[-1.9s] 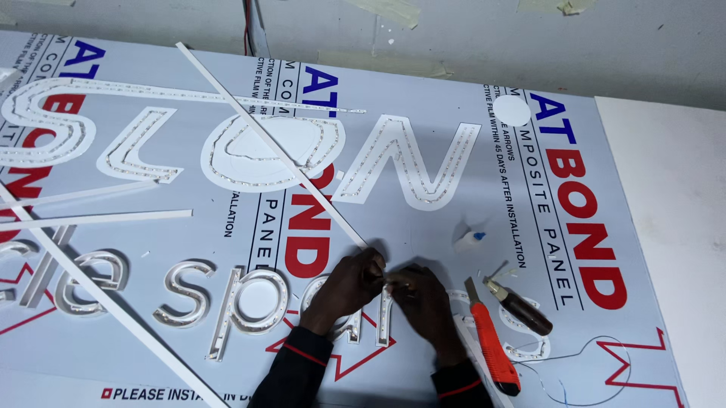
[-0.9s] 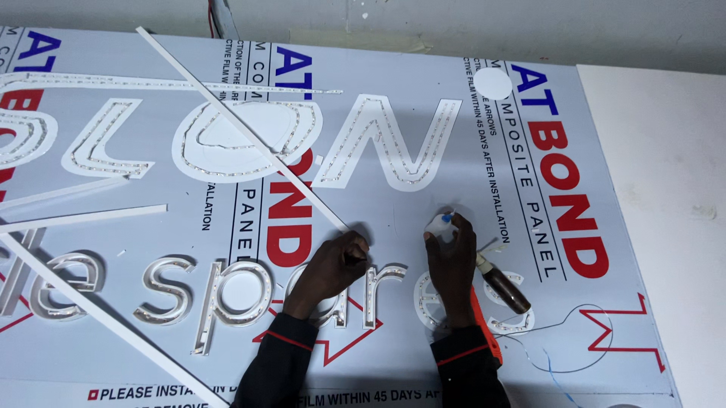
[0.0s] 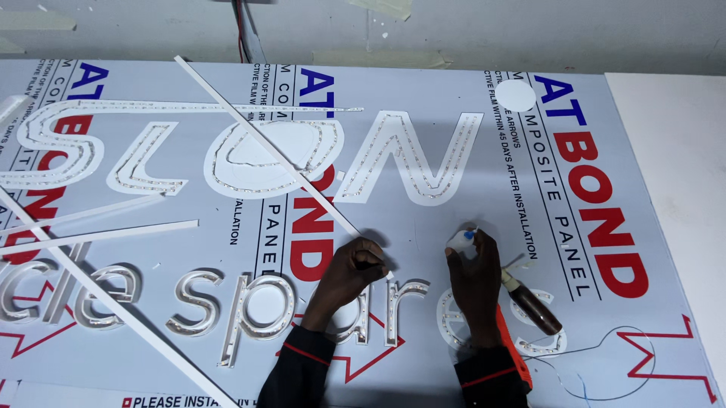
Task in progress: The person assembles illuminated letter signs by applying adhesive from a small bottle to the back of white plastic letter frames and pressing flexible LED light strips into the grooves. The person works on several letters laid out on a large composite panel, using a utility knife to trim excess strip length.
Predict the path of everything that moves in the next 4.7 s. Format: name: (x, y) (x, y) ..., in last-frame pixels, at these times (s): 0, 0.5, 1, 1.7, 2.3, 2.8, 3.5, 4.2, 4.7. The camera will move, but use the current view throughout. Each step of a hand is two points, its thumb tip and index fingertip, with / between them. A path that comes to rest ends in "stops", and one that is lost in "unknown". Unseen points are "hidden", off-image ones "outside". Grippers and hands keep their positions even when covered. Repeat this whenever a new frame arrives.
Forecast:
long white plastic strip: (281, 162) (279, 157) (279, 156) (272, 177) (279, 167) (250, 198) (239, 210) stops
orange utility knife: (509, 346) (509, 346) (509, 346) (509, 346) (509, 346) (509, 346) (494, 346) (429, 351) (409, 366)
left hand: (387, 271)/(384, 255) (349, 241)/(304, 220) (364, 256)/(376, 230) (376, 263)/(388, 249) (379, 267)/(392, 259) (391, 279)/(396, 268) (364, 313)/(373, 304) (367, 320)/(380, 294) (379, 317)/(380, 290)
right hand: (449, 250)/(471, 235) (449, 249)/(471, 233) (456, 258)/(471, 230) (397, 273)/(396, 266) (399, 279)/(396, 273) (403, 276)/(397, 268) (493, 350)/(499, 319) (437, 359)/(441, 330) (405, 373)/(407, 343)

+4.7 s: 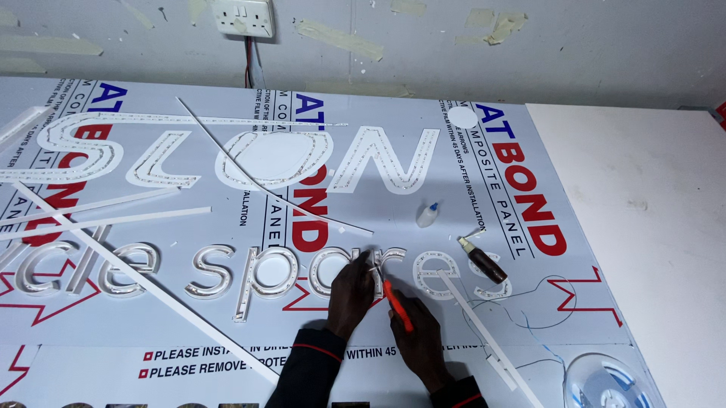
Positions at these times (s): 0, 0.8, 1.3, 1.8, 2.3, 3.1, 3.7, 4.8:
left hand: (370, 272)/(370, 251) (371, 273)/(369, 253) (370, 272)/(369, 254) (372, 272)/(373, 261) (368, 270)/(369, 257) (368, 272)/(371, 269) stops

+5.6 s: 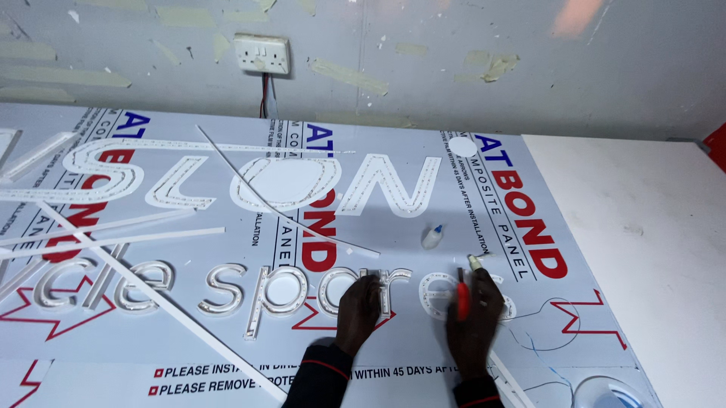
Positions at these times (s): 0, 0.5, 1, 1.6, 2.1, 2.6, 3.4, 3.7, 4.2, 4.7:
left hand: (376, 287)/(380, 284) (378, 283)/(380, 268) (373, 263)/(380, 261) (379, 266)/(379, 250) (379, 264)/(378, 251) (377, 267)/(380, 256) (376, 266)/(380, 257) (380, 271)/(381, 261) stops
right hand: (454, 293)/(474, 274) (387, 286)/(384, 287) (388, 270)/(386, 270) (388, 275)/(387, 277) (387, 272)/(385, 274) (388, 270)/(386, 272) (387, 269)/(386, 274) (386, 272)/(382, 276) (387, 275)/(385, 278) (386, 274)/(388, 274)

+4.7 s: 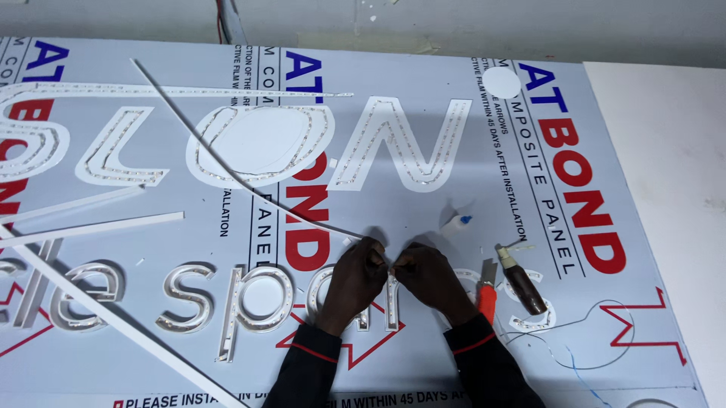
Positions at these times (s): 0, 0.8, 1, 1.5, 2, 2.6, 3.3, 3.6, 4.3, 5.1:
orange utility knife: (485, 305) (485, 305) (485, 305) (490, 355) (410, 373) (408, 367) (407, 357) stops
left hand: (385, 270)/(383, 255) (385, 269)/(386, 252) (381, 264)/(382, 249) (380, 281)/(372, 270) (375, 292)/(383, 290) (377, 295)/(380, 290) (382, 292)/(379, 296) (378, 295)/(380, 297) stops
right hand: (391, 269)/(394, 266) (408, 261)/(401, 257) (447, 284)/(444, 273) (469, 330)/(480, 298) (403, 332)/(394, 307) (400, 327)/(388, 313) (401, 323)/(391, 300) (401, 325)/(391, 300) (399, 326)/(392, 299) (400, 333)/(391, 326)

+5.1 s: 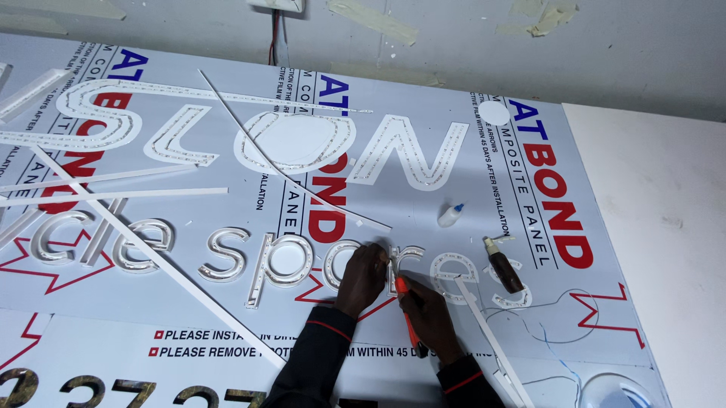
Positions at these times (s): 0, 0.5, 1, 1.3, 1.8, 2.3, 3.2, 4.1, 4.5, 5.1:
orange utility knife: (406, 304) (409, 308) (454, 294) (463, 311) (463, 301) (463, 292) (515, 232) stops
left hand: (383, 261)/(385, 263) (385, 258)/(384, 264) (387, 257)/(385, 259) (391, 262)/(387, 258) (387, 258)/(386, 258) (390, 257)/(387, 255) (391, 263)/(393, 258) (383, 244)/(388, 228) (380, 243)/(386, 225) (381, 246)/(391, 232)
right hand: (401, 293)/(394, 290) (403, 296)/(398, 301) (443, 295)/(451, 273) (411, 277)/(407, 262) (446, 263)/(437, 255) (455, 287)/(466, 276) (402, 259)/(395, 254) (402, 241)/(398, 242) (397, 243)/(396, 246) (395, 245)/(396, 244)

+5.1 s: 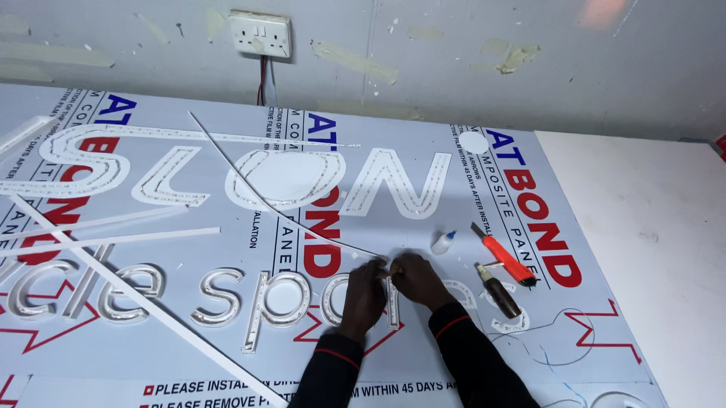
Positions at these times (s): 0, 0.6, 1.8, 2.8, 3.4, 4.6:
right hand: (392, 276)/(392, 275) (394, 277)/(393, 279) (393, 273)/(395, 279) (393, 277)/(392, 279) (392, 277)/(392, 279) (435, 244)/(454, 228)

